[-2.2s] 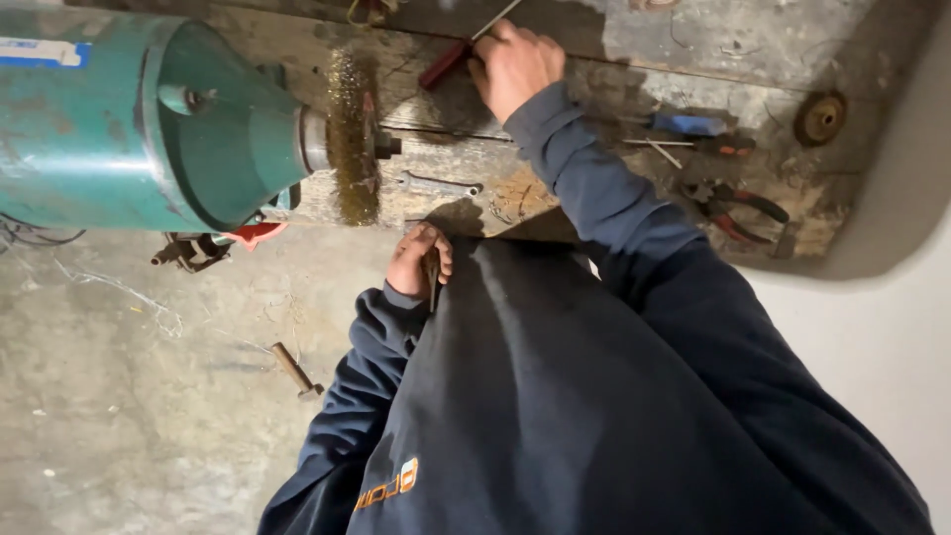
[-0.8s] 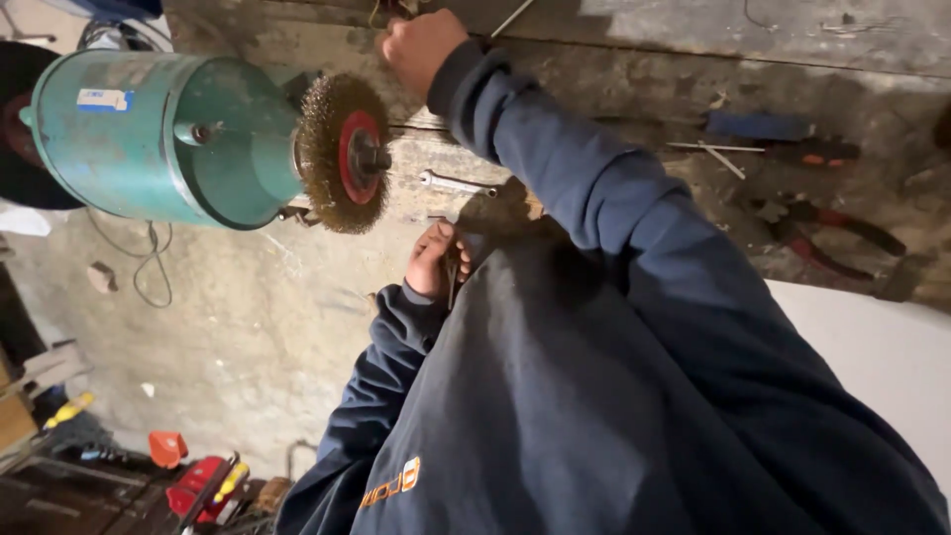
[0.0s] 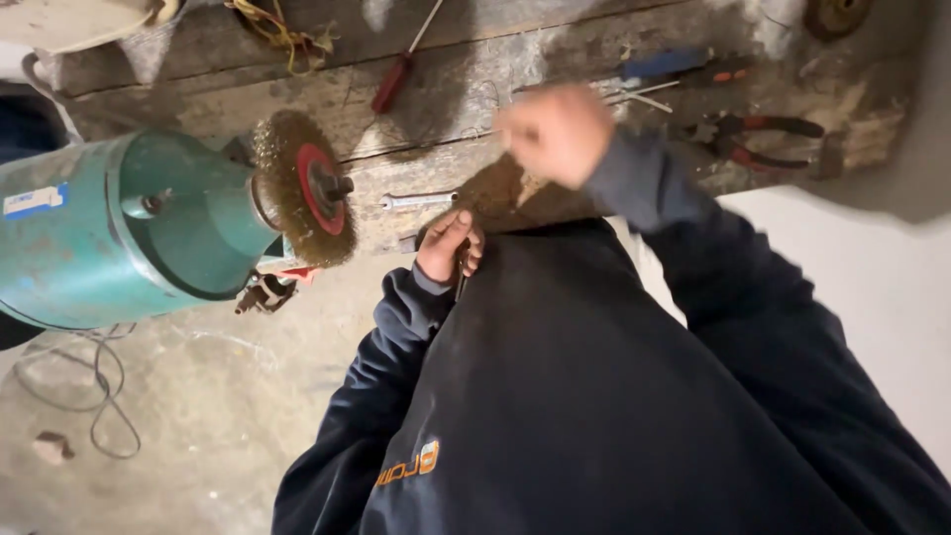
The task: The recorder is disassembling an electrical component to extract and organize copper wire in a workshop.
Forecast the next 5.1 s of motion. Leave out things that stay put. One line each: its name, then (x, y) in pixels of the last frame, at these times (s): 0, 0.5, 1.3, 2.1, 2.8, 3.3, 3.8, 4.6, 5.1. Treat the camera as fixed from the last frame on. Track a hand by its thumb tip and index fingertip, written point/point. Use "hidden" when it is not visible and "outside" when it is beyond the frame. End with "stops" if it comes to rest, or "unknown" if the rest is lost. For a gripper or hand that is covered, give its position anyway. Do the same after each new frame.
bundle of copper wire pieces: (462, 262) (440, 275) (447, 266) (473, 255) (496, 250) (494, 238) (478, 253) stops
left hand: (462, 214)/(472, 237) (429, 230)/(441, 252) (436, 222)/(449, 244) (462, 207)/(475, 234) (488, 205)/(498, 228) (477, 199)/(506, 212) (470, 210)/(484, 233) (468, 207)/(478, 225) (467, 207)/(476, 225)
right hand: (509, 129)/(498, 123) (510, 51)/(505, 48) (495, 66)/(498, 30) (563, 84)/(566, 77) (671, 33)/(663, 16) (546, 169)/(544, 164) (522, 133)/(519, 119) (533, 126)/(528, 119) (520, 121)/(517, 114)

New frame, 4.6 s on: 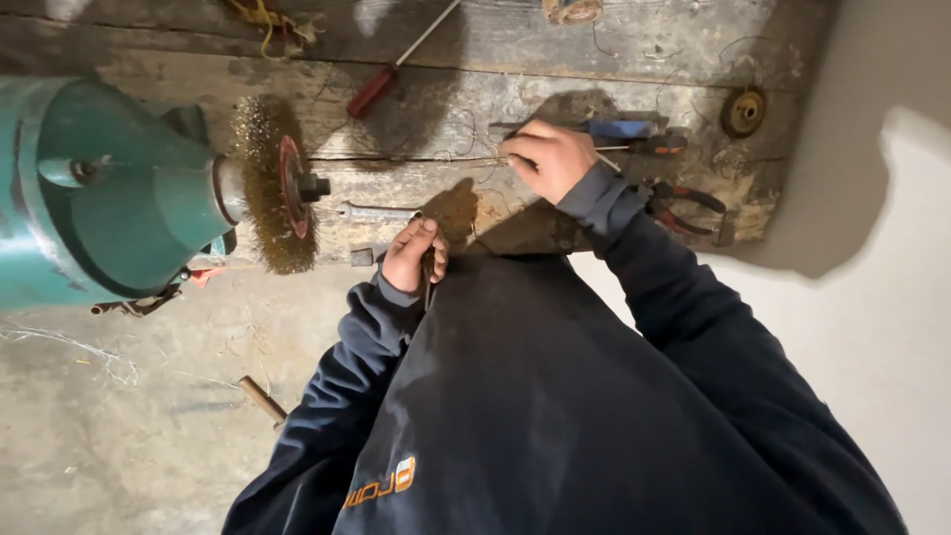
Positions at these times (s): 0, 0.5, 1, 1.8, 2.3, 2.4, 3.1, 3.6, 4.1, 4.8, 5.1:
bundle of copper wire pieces: (428, 265) (430, 265) (431, 272) (435, 270) (442, 267) (438, 268) (435, 264) (423, 257) (411, 287) (450, 347) (460, 342)
left hand: (428, 223)/(435, 243) (428, 223)/(435, 242) (432, 227)/(438, 247) (436, 224)/(442, 243) (447, 226)/(452, 242) (444, 226)/(448, 242) (427, 222)/(447, 237) (403, 223)/(437, 233) (396, 249)/(423, 261) (429, 319)/(454, 322) (441, 314)/(466, 319)
right hand: (511, 156)/(506, 148) (499, 149)/(497, 142) (497, 149)/(500, 144) (541, 155)/(546, 148) (504, 159)/(505, 149) (500, 151)/(504, 145) (454, 219)/(452, 210) (447, 157)/(454, 153) (462, 231)/(453, 220) (447, 214)/(452, 199) (448, 201)/(452, 186)

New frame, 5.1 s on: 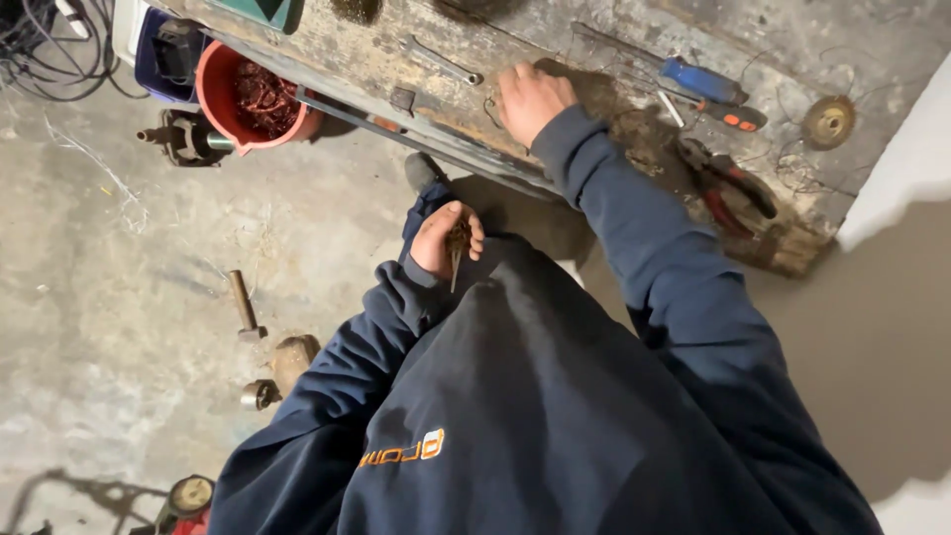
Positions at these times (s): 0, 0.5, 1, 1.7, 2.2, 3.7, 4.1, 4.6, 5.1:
bundle of copper wire pieces: (458, 242) (464, 223) (468, 216) (473, 236) (355, 235) hidden hidden hidden hidden
left hand: (451, 204)/(472, 223) (457, 184)/(479, 204) (461, 180)/(481, 198) (466, 191)/(484, 206) (354, 189)/(392, 201) (290, 143)/(290, 125) (289, 131)/(289, 128) (480, 126)/(484, 101) (446, 52)/(458, 42)
right hand: (503, 97)/(512, 83) (525, 72)/(536, 66) (542, 90)/(551, 82) (502, 196)/(503, 187) (352, 223)/(346, 201) unknown

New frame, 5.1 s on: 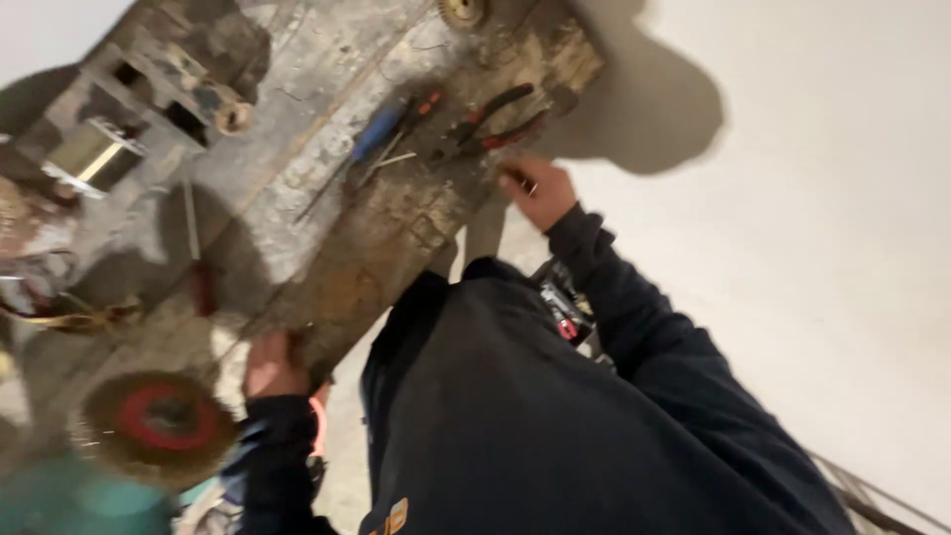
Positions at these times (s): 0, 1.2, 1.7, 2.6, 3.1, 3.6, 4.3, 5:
red and black pliers: (490, 125) outside outside stops
black and orange screwdriver: (416, 113) (416, 113) (416, 113) (408, 100) outside outside (389, 11) (389, 11)
small silver wrench: hidden (376, 132) outside outside stops
left hand: (298, 347)/(293, 334) (393, 135)/(366, 115) outside (413, 125)/(398, 94) outside unknown
right hand: (504, 184)/(503, 167) outside outside outside (469, 1)/outside outside (450, 101)/(454, 90) (461, 175)/(446, 164)

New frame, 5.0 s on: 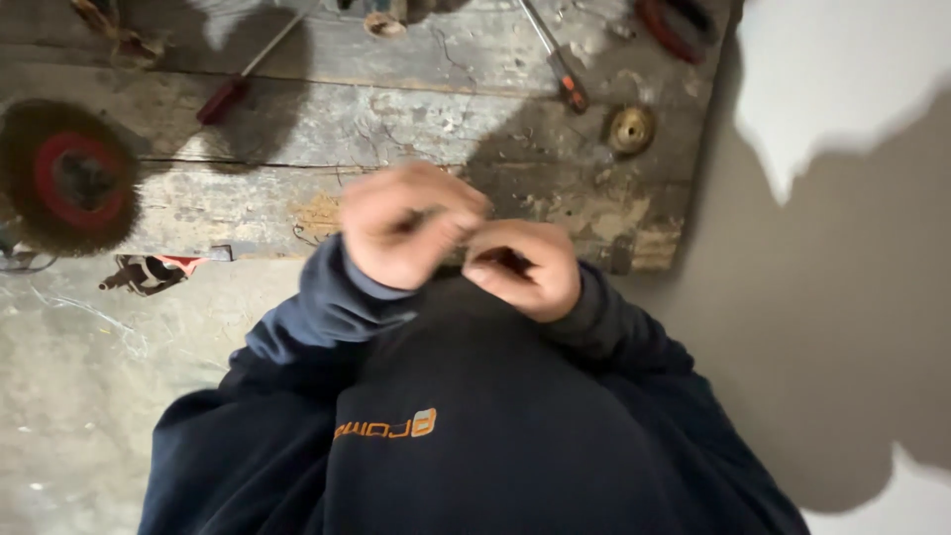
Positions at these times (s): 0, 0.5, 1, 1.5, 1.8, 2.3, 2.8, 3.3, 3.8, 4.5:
black and orange screwdriver: (565, 77) (565, 77) (565, 77) (603, 73) (631, 69) (670, 65) (704, 71) (709, 88) (696, 92) (696, 92)
round brass impeller: (630, 129) (636, 126) (682, 63) outside outside outside outside outside outside hidden
left hand: (468, 210)/(464, 206) (399, 197)/(406, 186) (339, 188)/(347, 184) (360, 212)/(367, 207) (353, 222)/(363, 216) (356, 193)/(364, 189) (369, 208)/(382, 206) (397, 216)/(404, 211) (332, 182)/(339, 170) (370, 181)/(359, 132)
right hand: (476, 266)/(475, 245) (611, 148)/(650, 106) (658, 92)/(700, 44) (492, 8)/outside (478, 26)/outside (651, 53)/(663, 45) (693, 49)/(705, 57) (702, 72)/(719, 60) (584, 138)/(603, 94) (512, 196)/(555, 151)

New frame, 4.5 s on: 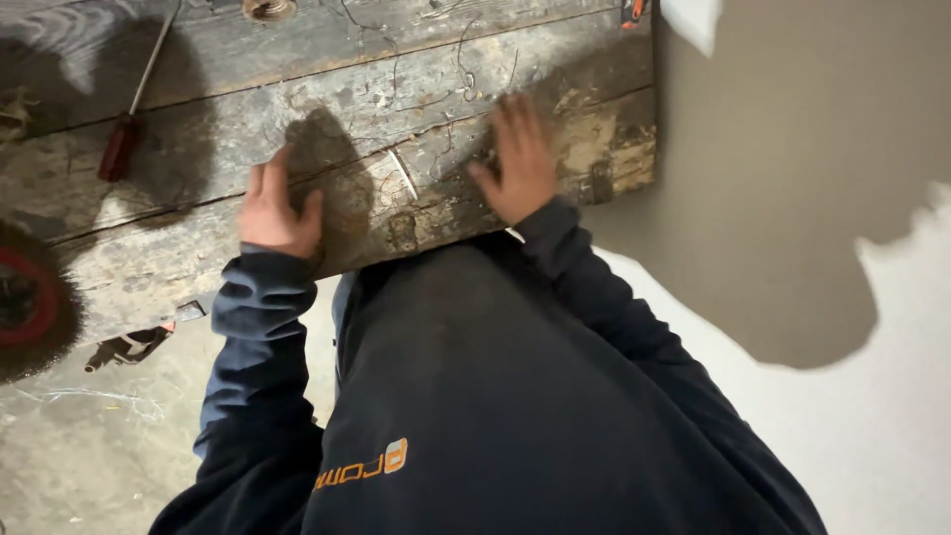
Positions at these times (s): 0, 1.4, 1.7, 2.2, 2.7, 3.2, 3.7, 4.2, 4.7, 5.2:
short white stick: (404, 174) (404, 174) (404, 174) (404, 174) (404, 174) (404, 174) (404, 174) (404, 174) (314, 91) (431, 155)
loose copper wire scraps: (453, 111) (433, 132) (371, 161) (389, 159) (357, 178) stops
left hand: (316, 194)/(285, 145) (229, 162)/(237, 159) (283, 207)/(268, 184) (403, 230)/(328, 175) (198, 213)/(155, 184) (239, 200)/(244, 169) (215, 156)/(180, 118) (207, 145)/(160, 99) (306, 168)/(303, 149) (112, 165)/(48, 127)
right hand: (470, 162)/(500, 101) (447, 178)/(456, 126) (379, 198)/(368, 149) (466, 106)/(487, 54) (388, 96)/(385, 43) (378, 119)/(356, 104) (349, 102)/(320, 52) (375, 167)/(360, 154) (329, 111)/(345, 88) (447, 158)/(452, 154)

